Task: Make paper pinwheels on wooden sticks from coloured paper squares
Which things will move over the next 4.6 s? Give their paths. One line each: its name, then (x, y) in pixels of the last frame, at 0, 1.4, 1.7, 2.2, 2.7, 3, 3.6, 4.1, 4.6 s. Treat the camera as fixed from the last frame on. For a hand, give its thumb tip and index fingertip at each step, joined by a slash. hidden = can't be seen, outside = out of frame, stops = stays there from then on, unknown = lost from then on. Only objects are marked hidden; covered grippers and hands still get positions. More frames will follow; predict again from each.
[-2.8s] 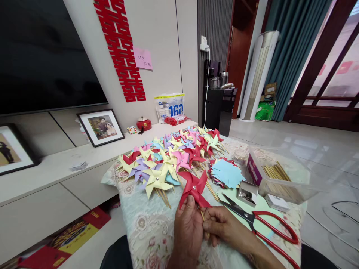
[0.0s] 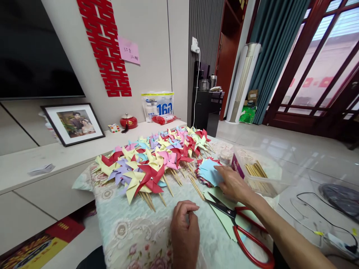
light blue paper square: (210, 172) (210, 171) (211, 168) (211, 170) (189, 210) (187, 220) (192, 221) (191, 217) (188, 215)
left hand: (189, 213)/(197, 211) (192, 214)/(199, 213) (192, 215)/(199, 212) (192, 214)/(198, 211) (179, 218)/(167, 197) (179, 237)/(183, 219) (181, 234)/(189, 233) (181, 226)/(186, 226) (179, 221)/(181, 211)
right hand: (223, 182)/(213, 169) (222, 176)/(219, 180) (224, 170)/(220, 171) (226, 164)/(221, 164) (209, 203)/(202, 205) (203, 220)/(196, 225) (203, 225)/(194, 203) (206, 234)/(192, 204) (202, 218)/(193, 199)

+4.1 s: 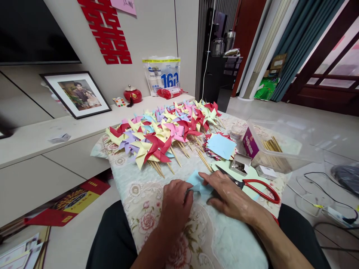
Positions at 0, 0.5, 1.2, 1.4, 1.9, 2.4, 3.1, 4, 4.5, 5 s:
left hand: (188, 191)/(192, 191) (186, 187)/(187, 179) (186, 186)/(190, 181) (190, 189)/(194, 190) (190, 201)/(196, 192) (189, 202)/(192, 194) (191, 208)/(198, 198) (194, 203)/(201, 194) (195, 197)/(200, 189) (196, 194)/(201, 190)
right hand: (212, 199)/(199, 174) (208, 186)/(200, 170) (206, 187)/(201, 185) (204, 189)/(199, 191) (205, 201)/(197, 194) (208, 200)/(200, 193) (218, 193)/(205, 182) (210, 193)/(203, 177) (211, 189)/(206, 177) (210, 189)/(204, 179)

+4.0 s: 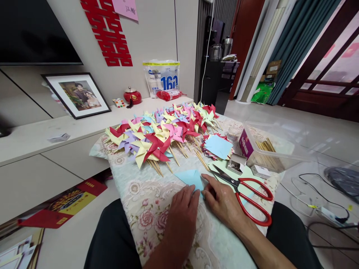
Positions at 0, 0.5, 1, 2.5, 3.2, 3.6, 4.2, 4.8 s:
left hand: (192, 200)/(199, 192) (193, 194)/(198, 187) (194, 192)/(198, 188) (194, 192)/(198, 188) (186, 192)/(191, 196) (185, 188)/(186, 192) (183, 189)/(185, 184) (185, 189)/(188, 192)
right hand: (207, 191)/(201, 176) (208, 187)/(204, 175) (208, 187)/(202, 178) (207, 184)/(204, 179) (203, 194)/(193, 183) (196, 187)/(191, 179) stops

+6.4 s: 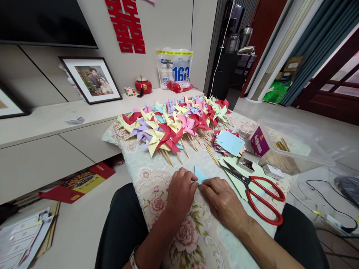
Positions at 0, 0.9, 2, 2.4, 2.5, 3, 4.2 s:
light blue paper square: (199, 176) (201, 178) (207, 175) (209, 177) (210, 176) (208, 179) (205, 211)
left hand: (193, 182)/(196, 181) (193, 184)/(191, 167) (201, 183)/(205, 184) (206, 182)/(204, 180) (206, 181)/(202, 178) (204, 183)/(196, 173) (202, 211)/(200, 210)
right hand: (207, 192)/(199, 188) (209, 186)/(203, 176) (211, 184)/(210, 162) (211, 183)/(209, 163) (210, 184)/(208, 163) (211, 185)/(211, 161) (271, 192)/(262, 188)

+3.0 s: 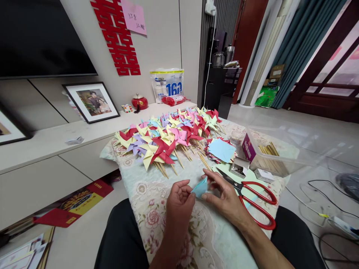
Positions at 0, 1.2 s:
light blue paper square: (200, 188) (196, 220)
left hand: (196, 193)/(189, 183) (193, 221)/(193, 219)
right hand: (202, 194)/(202, 170) (262, 196)/(255, 193)

